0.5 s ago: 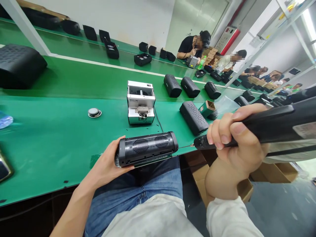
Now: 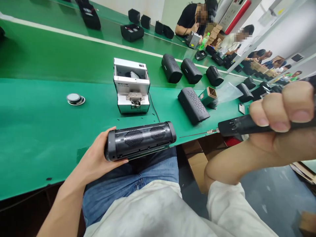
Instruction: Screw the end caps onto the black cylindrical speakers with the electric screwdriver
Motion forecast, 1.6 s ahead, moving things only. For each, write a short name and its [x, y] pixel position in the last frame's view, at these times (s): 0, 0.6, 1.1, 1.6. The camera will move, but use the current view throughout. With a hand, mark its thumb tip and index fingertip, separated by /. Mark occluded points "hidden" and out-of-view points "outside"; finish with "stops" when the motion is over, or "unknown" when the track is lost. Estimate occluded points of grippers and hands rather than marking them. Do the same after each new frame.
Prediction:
black electric screwdriver: [273, 117] [256, 112] [255, 124] [249, 126]

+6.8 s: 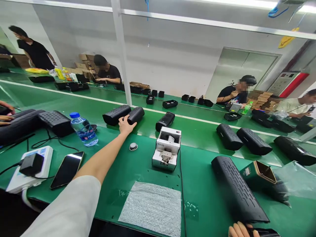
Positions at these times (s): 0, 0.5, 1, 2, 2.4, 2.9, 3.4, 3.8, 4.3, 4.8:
black electric screwdriver: hidden outside outside [207, 232] hidden hidden hidden [180, 121] [178, 120] [177, 118]
black cylindrical speaker: [136, 116] [121, 166] outside [166, 220] [162, 208] [157, 203] [159, 204] [159, 206] stops
left hand: [136, 123]/[129, 116] [96, 182]/[104, 157] outside/[125, 218] [136, 194]/[141, 202] [141, 187]/[125, 215] outside/[142, 171] [136, 218]/[140, 172] [135, 218]/[142, 174] stops

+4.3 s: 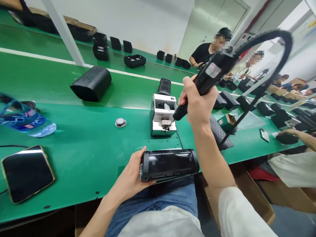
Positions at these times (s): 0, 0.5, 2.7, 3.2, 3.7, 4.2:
right hand: [182, 71]/[186, 90] [182, 68]/[184, 83] unknown

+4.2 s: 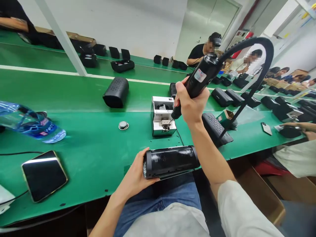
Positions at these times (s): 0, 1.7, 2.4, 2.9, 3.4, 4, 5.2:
black electric screwdriver: [196, 84] [177, 105] [187, 104] [194, 103] [190, 85] [197, 81] [211, 96]
left hand: [155, 176]/[149, 150] [161, 183]/[150, 150] unknown
right hand: [176, 80]/[180, 90] [158, 106]/[169, 104] unknown

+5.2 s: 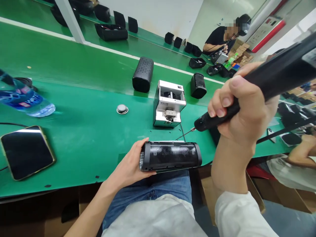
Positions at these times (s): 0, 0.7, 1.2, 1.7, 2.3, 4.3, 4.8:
black electric screwdriver: [262, 86] [248, 93] hidden hidden [226, 63] [248, 117] [307, 61]
black cylindrical speaker: [171, 156] [170, 156] [153, 151] [173, 156] [171, 156] hidden [169, 156]
left hand: [153, 169]/[149, 139] [152, 170]/[148, 139] [159, 176]/[154, 139] [158, 177]/[151, 140] [153, 170]/[149, 139] unknown
right hand: [227, 74]/[238, 81] [226, 97]/[238, 88] unknown

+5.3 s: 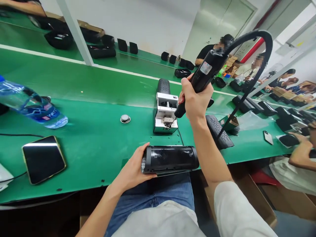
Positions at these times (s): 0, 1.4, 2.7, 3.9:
black electric screwdriver: [201, 79] [216, 85] [185, 226] [234, 136]
left hand: [153, 172]/[150, 143] [155, 173]/[150, 143] [158, 178]/[149, 140] [155, 173]/[149, 140]
right hand: [182, 75]/[186, 84] [191, 80]/[196, 90] unknown

